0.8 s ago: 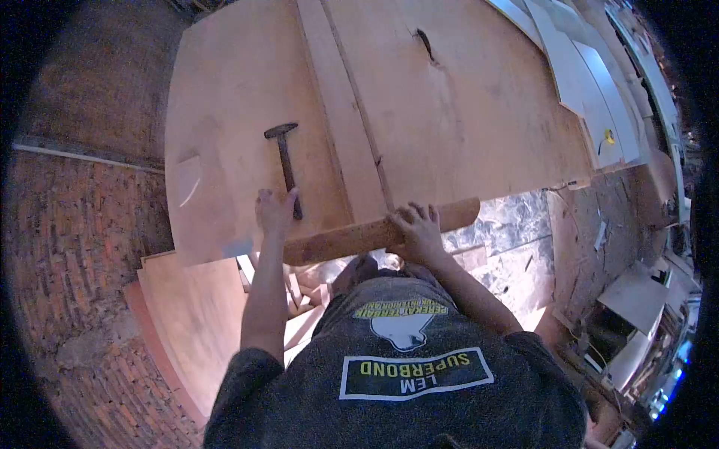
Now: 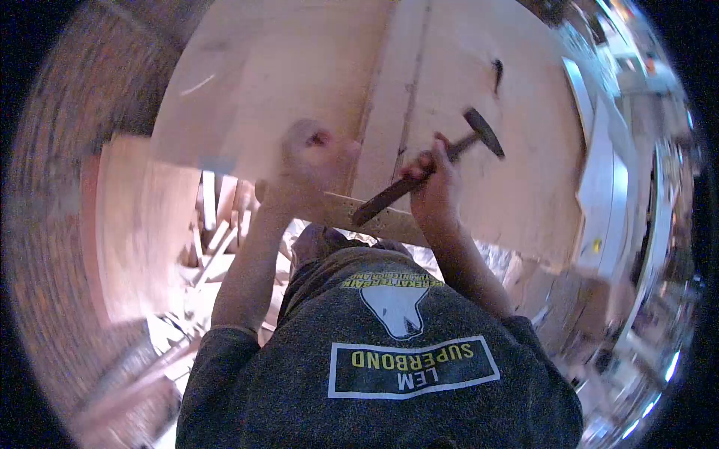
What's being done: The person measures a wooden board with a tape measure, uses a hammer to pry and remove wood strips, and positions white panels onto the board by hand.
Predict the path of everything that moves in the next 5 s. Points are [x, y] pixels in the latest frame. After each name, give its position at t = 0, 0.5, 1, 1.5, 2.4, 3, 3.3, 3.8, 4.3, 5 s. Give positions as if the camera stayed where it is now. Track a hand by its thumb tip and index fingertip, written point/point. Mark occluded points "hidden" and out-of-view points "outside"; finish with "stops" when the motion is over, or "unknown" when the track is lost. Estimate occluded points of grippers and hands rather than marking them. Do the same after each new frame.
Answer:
hammer with dark handle: [436, 161] [423, 129] [406, 151] [404, 148] [393, 157] [426, 159] [436, 123] [390, 67] [375, 51] [376, 54]
wooden T-square saw fence: [380, 152] [380, 152] [386, 148] [383, 147] [401, 137] [370, 125] [302, 148] [298, 182] stops
left hand: [343, 148]/[326, 140] [337, 225]/[321, 235] [351, 213]/[341, 217] [351, 214]/[339, 216] [357, 215]/[356, 217] [307, 224]/[306, 216] [237, 289]/[245, 278] [245, 349]/[250, 342] [241, 347]/[247, 340] [244, 342]/[249, 337]
right hand: [436, 139]/[429, 134] [439, 153]/[430, 141] [425, 176]/[420, 156] [423, 169]/[417, 151] [423, 181]/[419, 164] [452, 194]/[453, 183] [454, 158]/[452, 156] [400, 92]/[405, 76] [380, 77]/[384, 57] [385, 78]/[385, 58]

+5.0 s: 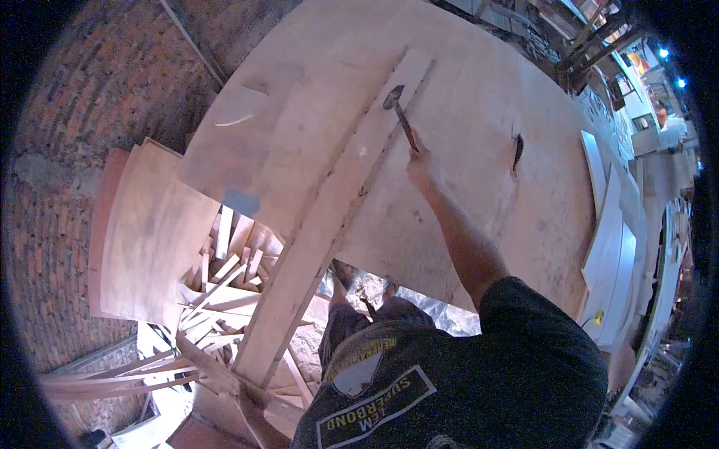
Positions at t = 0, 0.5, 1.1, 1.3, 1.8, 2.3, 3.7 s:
hammer with dark handle: [406, 123] [403, 116] [449, 183] [490, 226] [529, 270] stops
wooden T-square saw fence: [316, 238] [313, 237] [309, 211] [301, 182] [434, 103] [480, 170] [469, 250]
left hand: [235, 374]/[241, 370] [237, 377]/[242, 373] [232, 368]/[235, 363] [219, 347]/[219, 339] [344, 212]/[277, 177] [405, 237]/[445, 225] [451, 327]/[452, 324]
right hand: [412, 151]/[414, 131] [415, 143]/[415, 122] [464, 210]/[467, 199] [506, 255]/[507, 247] [534, 311]/[541, 305] [510, 324]/[503, 301] [414, 411]/[411, 410]

